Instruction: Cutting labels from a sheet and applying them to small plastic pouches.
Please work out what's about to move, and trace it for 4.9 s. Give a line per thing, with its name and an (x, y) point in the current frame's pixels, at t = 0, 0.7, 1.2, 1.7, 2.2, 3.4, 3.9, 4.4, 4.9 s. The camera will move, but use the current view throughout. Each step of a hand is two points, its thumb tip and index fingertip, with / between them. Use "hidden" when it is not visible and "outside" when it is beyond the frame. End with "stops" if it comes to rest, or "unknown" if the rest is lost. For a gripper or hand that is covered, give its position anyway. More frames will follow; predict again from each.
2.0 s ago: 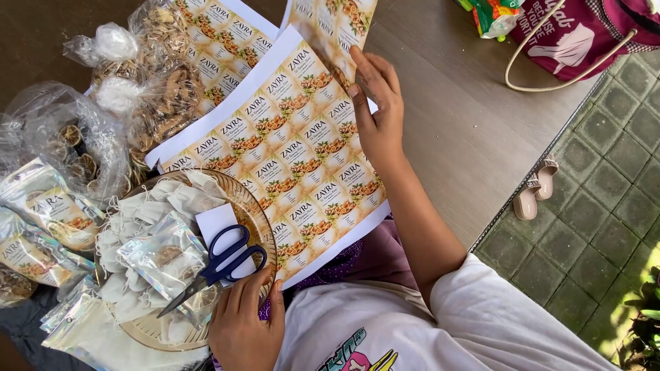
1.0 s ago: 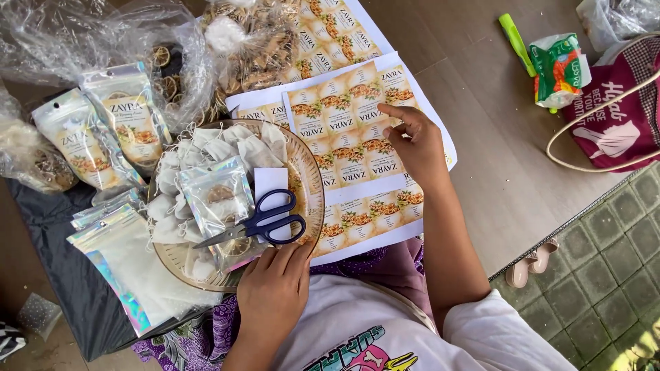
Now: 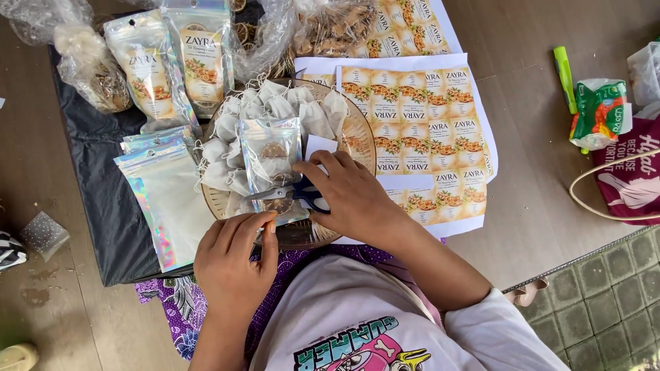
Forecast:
blue-handled scissors: (294, 192) (317, 144) (336, 94) (323, 127) (319, 132) (311, 175) stops
single ZAYRA label: (320, 150) (321, 175) (298, 157) (250, 134) (257, 154) (239, 141) stops
left hand: (269, 222)/(271, 215) (315, 190)/(295, 143) (297, 169)/(292, 165) (268, 136)/(253, 124) (291, 156)/(280, 138) (270, 136)/(245, 117) (272, 140)/(240, 117) (276, 143)/(230, 118) (274, 145)/(226, 119)
right hand: (313, 218)/(297, 168) (323, 167)/(306, 143) (323, 123)/(317, 93) (310, 152)/(313, 109) (308, 144)/(320, 122) (300, 191)/(294, 173) (304, 190)/(296, 173) stops

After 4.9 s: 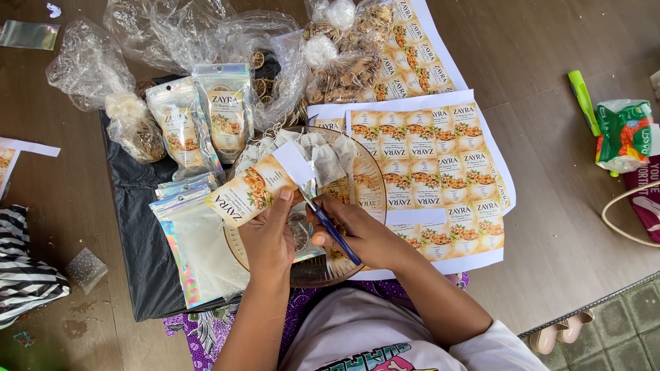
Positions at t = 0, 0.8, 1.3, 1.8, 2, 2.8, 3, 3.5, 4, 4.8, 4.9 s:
left hand: (287, 190)/(245, 168) (296, 191)/(258, 166) (297, 195)/(262, 169) (297, 195)/(261, 170) (300, 192)/(262, 167) (305, 191)/(276, 166) (304, 195)/(273, 168) (300, 195)/(267, 169) (299, 196)/(263, 169) (299, 195)/(270, 171) (301, 196)/(270, 171)

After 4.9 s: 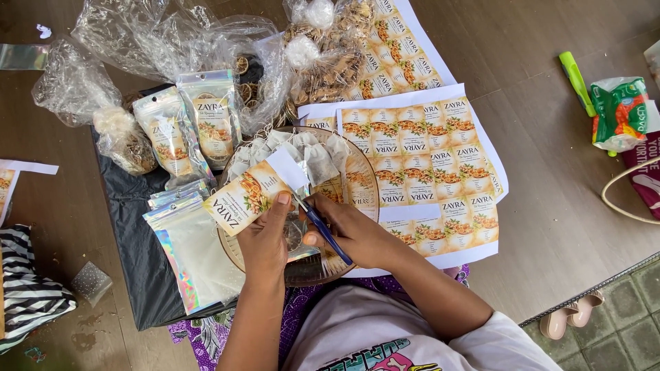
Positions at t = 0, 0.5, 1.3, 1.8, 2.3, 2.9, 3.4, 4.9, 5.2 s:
left hand: (288, 197)/(257, 174) (289, 199)/(253, 175) (289, 202)/(257, 178) (289, 201)/(252, 177) (295, 206)/(267, 180) (295, 206)/(260, 178) (295, 206)/(257, 178) (297, 208)/(271, 180) (297, 209)/(269, 178)

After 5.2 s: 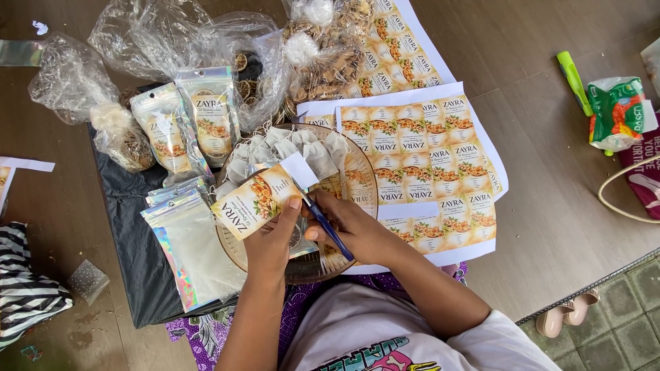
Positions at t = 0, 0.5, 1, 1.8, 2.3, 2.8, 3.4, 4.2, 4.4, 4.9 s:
left hand: (295, 206)/(268, 175) (298, 207)/(268, 178) (294, 209)/(272, 184) (293, 210)/(260, 180) (294, 208)/(261, 177) (298, 206)/(268, 176) (300, 201)/(268, 171) (304, 199)/(271, 171) (303, 195)/(271, 160) (301, 208)/(271, 181)

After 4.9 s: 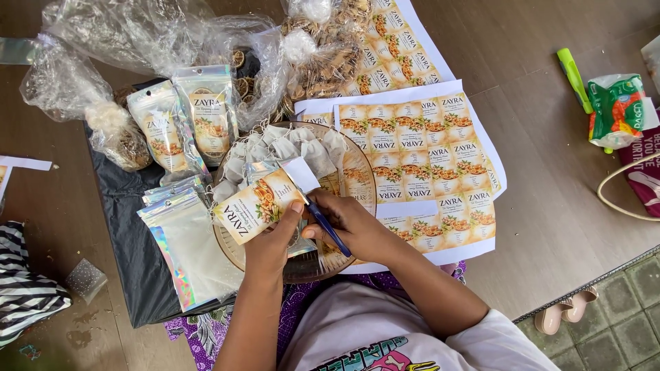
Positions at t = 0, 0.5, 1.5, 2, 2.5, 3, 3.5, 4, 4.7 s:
blue-handled scissors: (316, 212) (314, 210) (355, 176) (377, 135) (368, 132) (378, 129) (377, 164) (387, 168) (387, 168)
single ZAYRA label: (261, 204) (258, 206) (268, 196) (271, 195) (273, 197) (271, 198) (278, 198) (293, 199) (322, 169)
left hand: (300, 207)/(269, 180) (296, 205)/(271, 181) (308, 191)/(297, 185) (310, 190)/(295, 180) (311, 193)/(302, 191) (311, 194)/(297, 187) (312, 189)/(298, 183) (323, 193)/(316, 187) (303, 189)/(300, 194)
right hand: (305, 225)/(303, 212) (304, 226)/(307, 216) (323, 197)/(338, 174) (359, 148)/(373, 132) (371, 152)/(369, 132) (381, 169)/(383, 126) (390, 181)/(382, 155) (323, 194)/(322, 159) (317, 178)/(323, 185)

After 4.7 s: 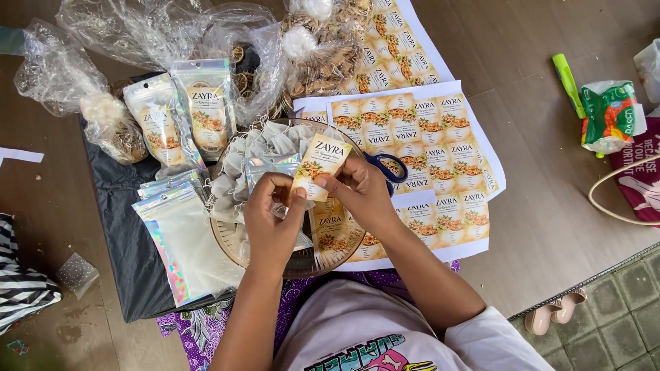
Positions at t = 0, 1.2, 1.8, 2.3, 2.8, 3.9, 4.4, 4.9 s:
blue-handled scissors: (382, 167) (382, 167) (382, 167) (382, 167) (382, 167) (372, 162) (390, 159) (347, 167)
single ZAYRA label: (321, 167) (312, 178) (299, 179) (296, 180) (314, 193) (296, 177) (278, 162) (296, 160)
left hand: (302, 187)/(298, 191) (302, 192)/(300, 198) (286, 183)/(283, 188) (296, 189)/(284, 179) (303, 187)/(303, 182) (276, 178)/(272, 179) (272, 178)/(259, 167) (287, 183)/(274, 171)
right hand: (316, 176)/(321, 183) (329, 175)/(332, 177) (314, 185)/(319, 187) (313, 184)/(319, 188) (317, 176)/(321, 181) (376, 179)/(380, 156) (380, 190)/(387, 154) (329, 197)/(333, 158)

